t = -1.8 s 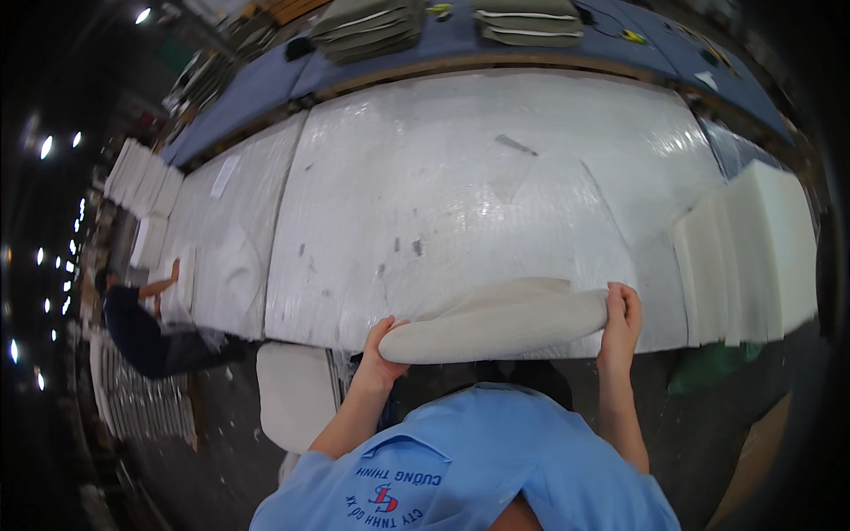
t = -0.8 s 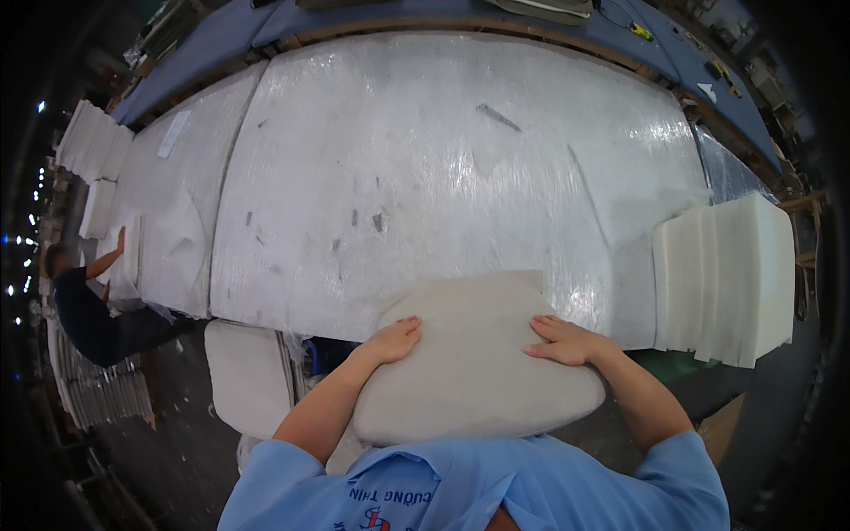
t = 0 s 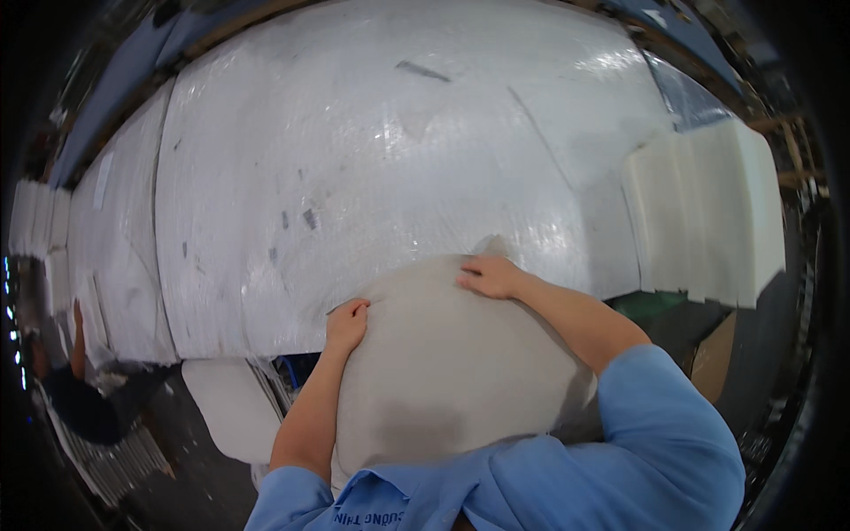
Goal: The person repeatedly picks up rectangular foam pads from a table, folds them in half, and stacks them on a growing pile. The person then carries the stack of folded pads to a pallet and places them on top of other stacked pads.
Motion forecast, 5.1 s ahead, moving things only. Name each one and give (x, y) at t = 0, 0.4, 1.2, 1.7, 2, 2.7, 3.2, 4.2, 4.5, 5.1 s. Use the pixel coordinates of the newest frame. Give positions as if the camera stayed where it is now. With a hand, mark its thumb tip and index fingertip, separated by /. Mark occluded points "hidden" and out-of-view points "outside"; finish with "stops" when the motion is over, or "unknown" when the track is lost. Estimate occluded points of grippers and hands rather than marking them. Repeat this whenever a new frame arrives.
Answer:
light grey fabric-covered foam pad: (454, 361) (463, 355) (455, 331) (485, 332) (507, 340) (552, 307) (539, 300) (464, 330) (448, 344) (451, 339)
left hand: (365, 306)/(367, 301) (325, 373)/(334, 356) (481, 361)/(501, 316) (540, 314)/(557, 261) (547, 324)/(550, 271) (556, 312)/(571, 268) (544, 315)/(551, 280) (498, 305)/(467, 296) (478, 293)/(458, 282) (474, 281)/(457, 269)
right hand: (458, 279)/(465, 263) (588, 301)/(564, 292) (591, 257)/(551, 234) (579, 291)/(567, 251) (583, 307)/(561, 267) (596, 304)/(559, 265) (583, 283)/(547, 284) (508, 285)/(488, 288) (484, 277)/(473, 277) (496, 266)/(483, 265)

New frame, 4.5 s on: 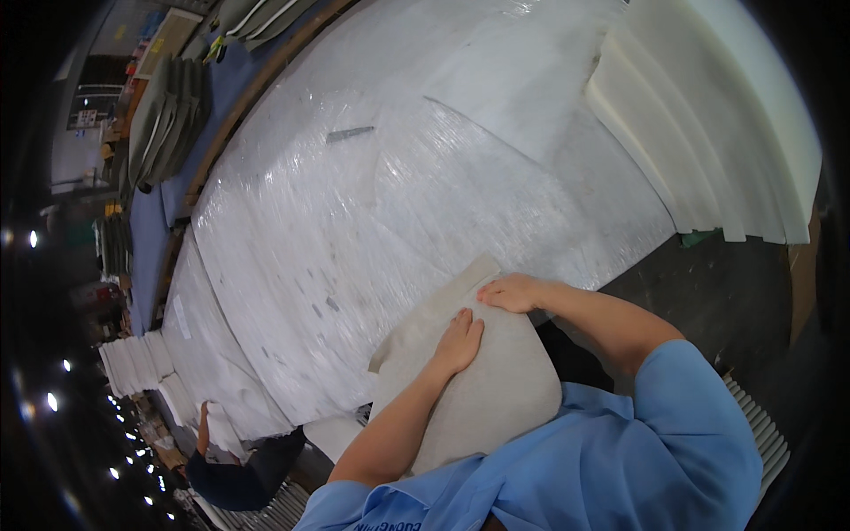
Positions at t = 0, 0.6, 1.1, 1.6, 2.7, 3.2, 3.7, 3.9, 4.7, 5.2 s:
light grey fabric-covered foam pad: (467, 372) (466, 369) (482, 369) (479, 361) (486, 370) (449, 383) (410, 388) (404, 373) (444, 366) (424, 355)
left hand: (479, 319)/(468, 309) (467, 312)/(458, 300) (496, 403)/(475, 349) (501, 389)/(480, 353) (469, 315)/(461, 302) (391, 383)/(393, 370) (327, 430)/(341, 406) (296, 426)/(318, 396) (329, 449)/(286, 376) (331, 358)/(374, 295)
right hand: (483, 300)/(480, 298) (483, 291)/(477, 289) (504, 351)/(475, 320) (499, 346)/(488, 344) (474, 315)/(473, 294) (502, 308)/(492, 303) (495, 276)/(481, 287) (518, 236)/(498, 254) (598, 302)/(581, 292) (419, 343)/(397, 298)

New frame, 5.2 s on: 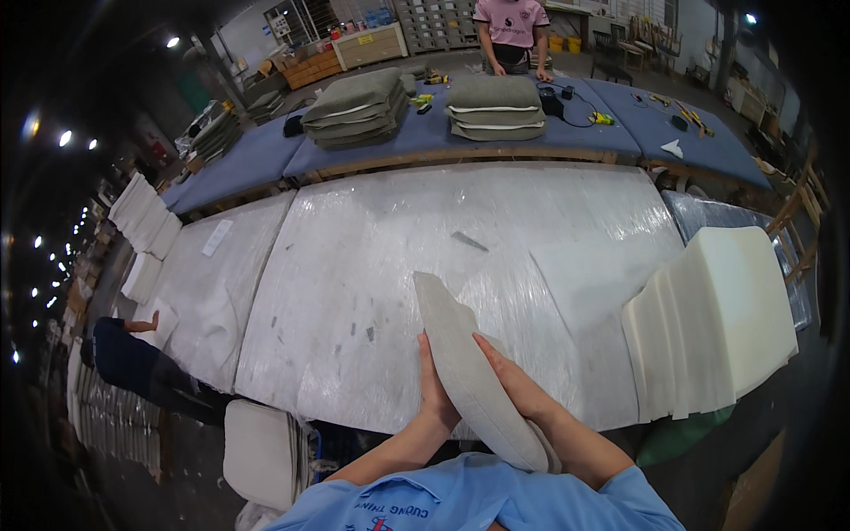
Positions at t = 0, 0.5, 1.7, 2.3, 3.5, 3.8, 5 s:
light grey fabric-covered foam pad: (471, 374) (454, 310) (441, 320) (449, 313) (451, 315) (436, 327) (460, 396)
left hand: (419, 338)/(456, 329) (448, 342)/(434, 315) (414, 233)/(408, 225) (416, 237)/(411, 226) (432, 213)/(442, 231) (414, 238)/(415, 243) (342, 398)/(363, 397)
right hand: (492, 353)/(476, 336) (481, 358)/(475, 318) (426, 264)/(431, 243) (427, 197)/(416, 209) (426, 191)/(433, 211) (504, 258)/(507, 268) (580, 337)/(567, 345)

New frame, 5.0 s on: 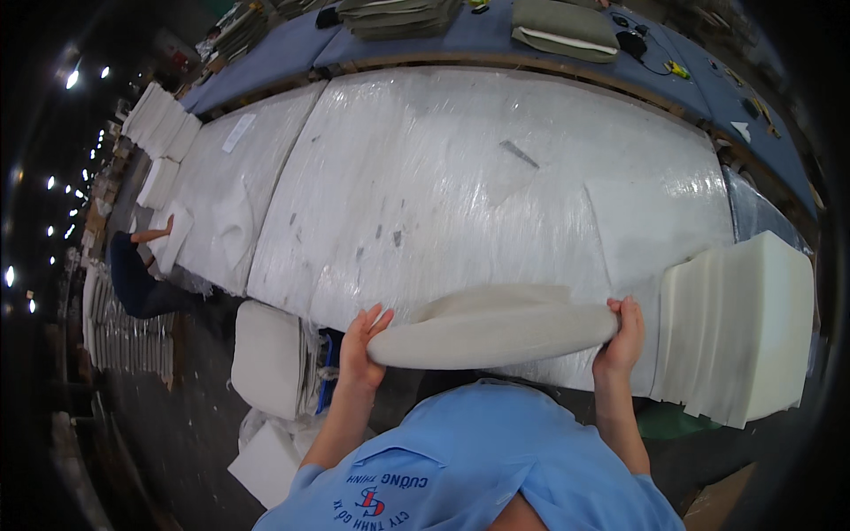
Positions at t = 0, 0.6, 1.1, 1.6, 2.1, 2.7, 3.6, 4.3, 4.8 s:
light grey fabric-covered foam pad: (494, 332) (498, 355) (506, 378) (501, 370) (504, 350) (536, 276) (525, 259) (528, 258) (528, 252)
left hand: (361, 313)/(384, 311) (425, 365)/(427, 352) (444, 344)/(440, 331) (436, 319)/(433, 313) (421, 338)/(417, 331) (502, 283)/(505, 275) (559, 197)/(538, 166) (582, 147)/(581, 176) (571, 136)/(580, 168)
right hand: (634, 299)/(618, 304) (594, 353)/(590, 342) (550, 334)/(556, 321) (558, 303)/(556, 302) (609, 331)/(594, 321) (561, 289)/(556, 292) (508, 281)/(551, 247) (514, 281)/(556, 252) (510, 277)/(550, 246)

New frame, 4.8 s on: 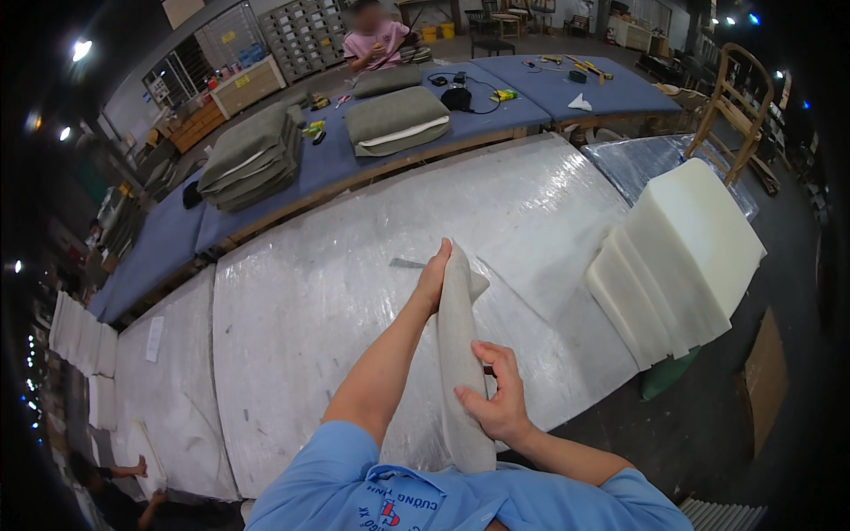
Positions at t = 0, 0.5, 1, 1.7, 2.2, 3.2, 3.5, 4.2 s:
light grey fabric-covered foam pad: (462, 358) (448, 362) (468, 343) (417, 427) (423, 416) (437, 444) (439, 456) (449, 457)
left hand: (442, 236)/(463, 255) (425, 373)/(415, 368) (406, 392)/(426, 393) (286, 424)/(308, 432) (278, 402)/(293, 410) (317, 447)/(333, 444) (361, 475)/(371, 467) (398, 420)/(391, 409)
right hand: (461, 391)/(476, 348) (458, 362)/(476, 321) (518, 272)/(515, 251) (531, 367)/(499, 376) (544, 388)/(513, 388) (539, 392)/(523, 396) (542, 409)/(525, 412) (545, 432)/(527, 425)

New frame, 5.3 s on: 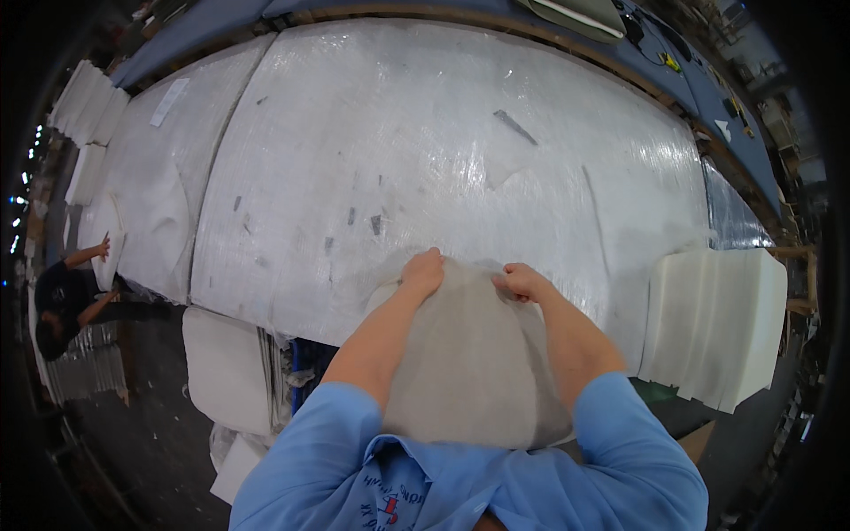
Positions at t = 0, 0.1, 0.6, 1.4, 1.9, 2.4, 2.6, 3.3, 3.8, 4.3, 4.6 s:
light grey fabric-covered foam pad: (467, 356) (467, 354) (461, 358) (441, 360) (448, 358) (448, 354) (454, 353) (449, 356) (452, 357) (454, 356) (462, 350)
left hand: (441, 257)/(435, 259) (441, 258)/(434, 260) (442, 256)/(435, 260) (397, 280)/(389, 274) (404, 262)/(402, 274) (401, 256)/(396, 271) (401, 253)/(395, 268) (399, 260)/(392, 273) (401, 258)/(394, 271) (409, 256)/(401, 255) (395, 311)/(393, 300)
right hand: (493, 282)/(500, 283) (492, 277)/(498, 282) (495, 266)/(501, 273) (498, 277)/(502, 279) (504, 267)/(505, 277) (498, 267)/(501, 277) (501, 277)/(508, 284) (507, 267)/(512, 278) (509, 266)/(514, 278) (507, 273)/(509, 268) (538, 332)/(527, 326)

